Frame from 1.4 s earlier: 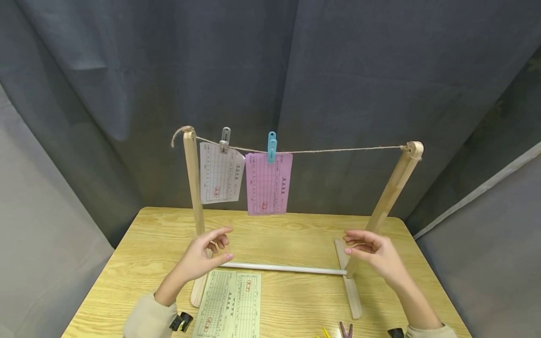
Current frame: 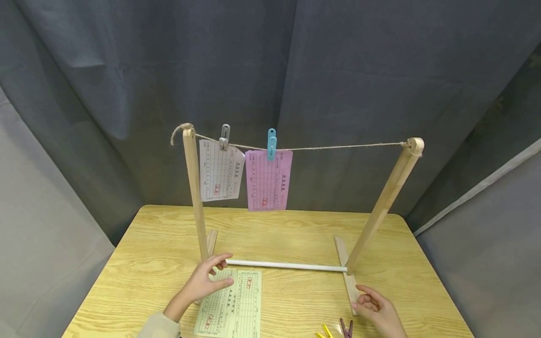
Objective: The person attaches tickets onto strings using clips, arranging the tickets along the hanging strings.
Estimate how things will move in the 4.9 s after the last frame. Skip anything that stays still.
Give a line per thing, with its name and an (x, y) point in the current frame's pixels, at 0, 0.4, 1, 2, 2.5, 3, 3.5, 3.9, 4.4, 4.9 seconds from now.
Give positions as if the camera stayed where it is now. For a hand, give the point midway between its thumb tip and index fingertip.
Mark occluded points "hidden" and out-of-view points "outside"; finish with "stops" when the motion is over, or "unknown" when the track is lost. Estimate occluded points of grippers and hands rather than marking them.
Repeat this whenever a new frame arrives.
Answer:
left hand: (241, 265) (241, 269) (243, 273) (248, 274) (249, 273) (250, 274) (249, 274) (248, 277) (247, 276) (249, 268)
right hand: (360, 289) (358, 304) (354, 315) (346, 320) stops

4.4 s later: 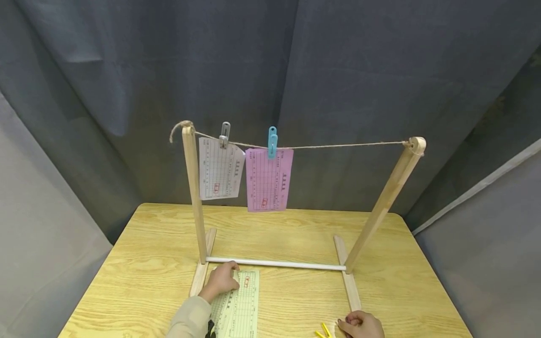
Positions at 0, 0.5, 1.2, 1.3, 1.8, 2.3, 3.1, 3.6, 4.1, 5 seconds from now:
pale green paper ticket: (243, 304) (242, 305) (247, 305) (248, 304) (251, 294) (256, 288) (282, 262) (289, 244) (295, 230) (308, 211)
purple plastic clip: (345, 328) (345, 327) (344, 326) (344, 325) (346, 321) (350, 309) (350, 269) (346, 249) (347, 228) (353, 194)
left hand: (246, 275) (248, 267) (252, 268) (252, 267) (254, 263) (259, 259) (278, 238) (288, 220) (292, 207) (303, 186)
right hand: (347, 318) (347, 318) (347, 318) (347, 317) (350, 310) (353, 292) (355, 255) (352, 235) (353, 217) (361, 186)

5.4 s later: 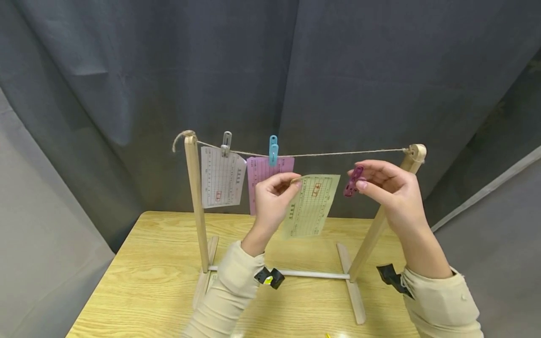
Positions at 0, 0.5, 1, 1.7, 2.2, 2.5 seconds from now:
pale green paper ticket: (311, 206) (317, 200) (320, 194) stops
purple plastic clip: (353, 181) (345, 155) (335, 138) (330, 143) (323, 152) (324, 152)
left hand: (307, 180) (305, 173) (308, 169) stops
right hand: (362, 176) (355, 152) (344, 135) (339, 133) (330, 144) (331, 144)

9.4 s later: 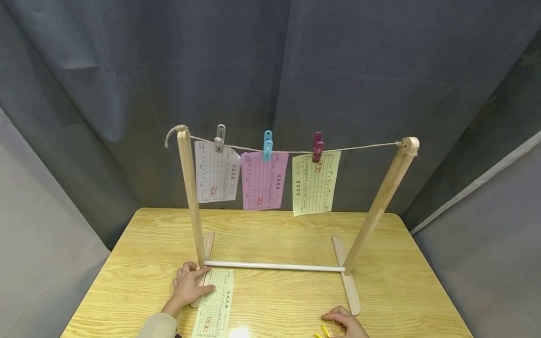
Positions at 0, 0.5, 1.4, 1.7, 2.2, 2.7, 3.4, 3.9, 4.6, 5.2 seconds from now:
pale green paper ticket: (215, 303) (215, 303) (218, 304) (215, 302) (218, 298) (219, 289) (228, 277) (235, 287) (249, 278) (259, 269)
yellow plastic clip: (324, 332) (324, 332) (326, 325) (327, 318) (333, 315) (334, 310) (335, 303) (336, 298) (344, 277) (351, 261)
left hand: (223, 274) (224, 274) (224, 283) (222, 284) (217, 277) (217, 270) (226, 269) (232, 274) (246, 266) (256, 258)
right hand: (330, 322) (328, 327) (329, 317) (330, 311) (337, 303) (338, 298) (339, 291) (342, 288) (350, 265) (358, 251)

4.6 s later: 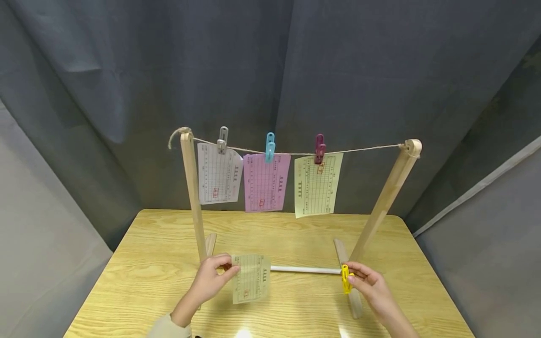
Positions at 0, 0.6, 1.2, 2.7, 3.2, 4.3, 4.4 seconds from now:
pale green paper ticket: (251, 279) (262, 269) (276, 260) (316, 226) (333, 213) (365, 190) (366, 190)
yellow plastic clip: (346, 279) (353, 262) (362, 245) (392, 194) (398, 175) (403, 126) (400, 126)
left hand: (247, 267) (258, 259) (269, 250) (306, 213) (322, 200) (356, 176) (356, 175)
right hand: (352, 267) (360, 253) (369, 237) (400, 188) (407, 169) (413, 119) (412, 119)

